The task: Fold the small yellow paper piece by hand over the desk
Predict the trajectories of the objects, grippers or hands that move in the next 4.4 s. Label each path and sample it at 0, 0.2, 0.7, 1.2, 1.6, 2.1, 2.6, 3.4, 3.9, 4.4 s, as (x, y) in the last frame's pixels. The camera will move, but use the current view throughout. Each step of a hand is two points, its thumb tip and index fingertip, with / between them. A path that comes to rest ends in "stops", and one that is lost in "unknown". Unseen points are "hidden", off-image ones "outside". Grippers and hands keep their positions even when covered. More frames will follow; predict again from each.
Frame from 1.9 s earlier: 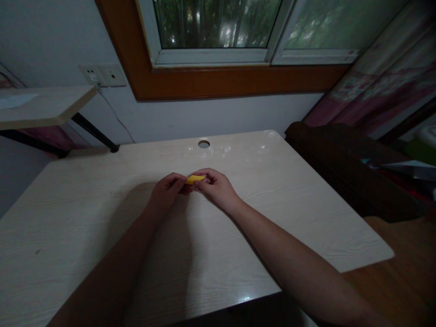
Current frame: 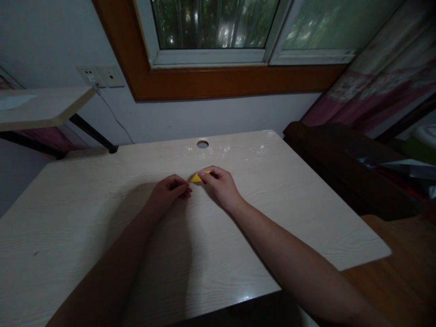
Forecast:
small yellow folded paper: (197, 178) (196, 179) (194, 183) (193, 186) (195, 181) (198, 175) (193, 182) (195, 180) stops
left hand: (189, 185)/(187, 187) (188, 181)/(189, 184) (194, 186)/(191, 191) (194, 185)/(193, 191) (193, 184)/(193, 190) (184, 178)/(184, 183) (193, 186)/(194, 191) (193, 186)/(192, 191) (192, 186)/(189, 185) (186, 181)/(184, 180)
right hand: (200, 172)/(199, 176) (198, 175)/(198, 177) (197, 178)/(197, 176) (195, 180)/(194, 176) (200, 174)/(200, 171) (207, 167)/(208, 166) (198, 176)/(198, 173) (198, 176)/(197, 180) (199, 174)/(198, 180) (197, 178)/(195, 176)

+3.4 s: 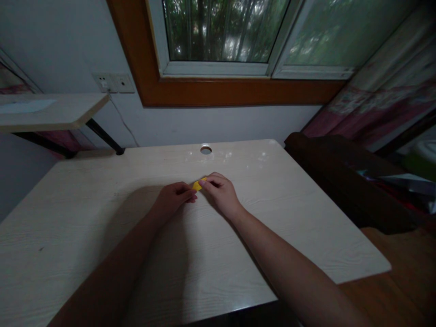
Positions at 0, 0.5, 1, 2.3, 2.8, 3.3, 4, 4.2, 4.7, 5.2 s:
left hand: (196, 191)/(194, 195) (195, 190)/(192, 190) (190, 185)/(188, 185) (190, 188)/(189, 183) (190, 188)/(191, 186) (187, 185)/(186, 181) (191, 186)/(186, 182) (190, 186)/(185, 181) (191, 186)/(192, 185) (192, 187)/(193, 191)

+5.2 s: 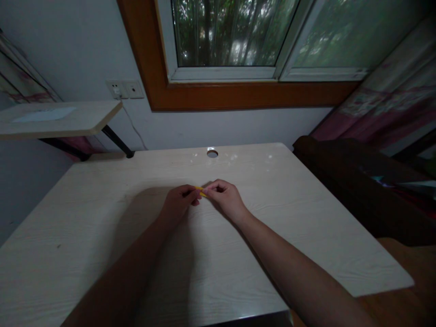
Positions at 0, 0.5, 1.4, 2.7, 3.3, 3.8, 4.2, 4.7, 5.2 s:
left hand: (200, 191)/(200, 195) (195, 188)/(198, 192) (196, 187)/(196, 182) (198, 189)/(199, 190) (196, 188)/(197, 189) (198, 189)/(197, 190) (192, 184)/(191, 185) (201, 191)/(200, 192) (202, 189)/(198, 183)
right hand: (204, 190)/(206, 191) (205, 189)/(204, 190) (205, 189)/(198, 184) (200, 193)/(199, 194) (202, 191)/(201, 192) (203, 190)/(202, 191) (208, 185)/(207, 184) (208, 188)/(206, 181) (209, 184)/(210, 176)

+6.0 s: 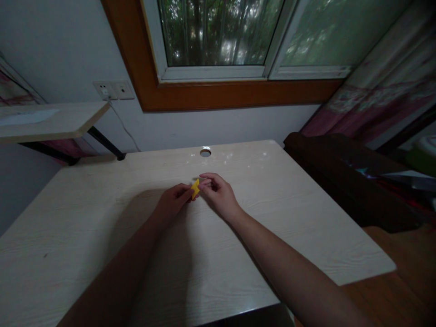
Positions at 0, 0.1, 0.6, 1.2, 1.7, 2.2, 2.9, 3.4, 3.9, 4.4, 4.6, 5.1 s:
left hand: (194, 190)/(196, 193) (193, 191)/(195, 196) (189, 190)/(191, 196) (192, 190)/(191, 190) (192, 191)/(190, 186) (189, 191)/(189, 188) stops
right hand: (200, 186)/(200, 177) (201, 186)/(201, 177) (198, 189)/(195, 183) (198, 191)/(195, 189) (196, 194)/(192, 191) (198, 192)/(196, 183) (200, 191)/(195, 187) (198, 192)/(195, 190) (198, 192)/(195, 190) (201, 189)/(195, 191) (200, 191)/(194, 192) (198, 192)/(195, 194)

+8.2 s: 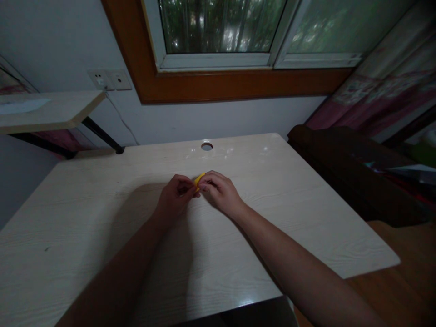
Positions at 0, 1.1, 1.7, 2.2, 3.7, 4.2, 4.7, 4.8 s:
left hand: (198, 190)/(191, 185) (199, 191)/(195, 187) (198, 191)/(194, 187) (199, 191)/(192, 183) (198, 187)/(199, 193) stops

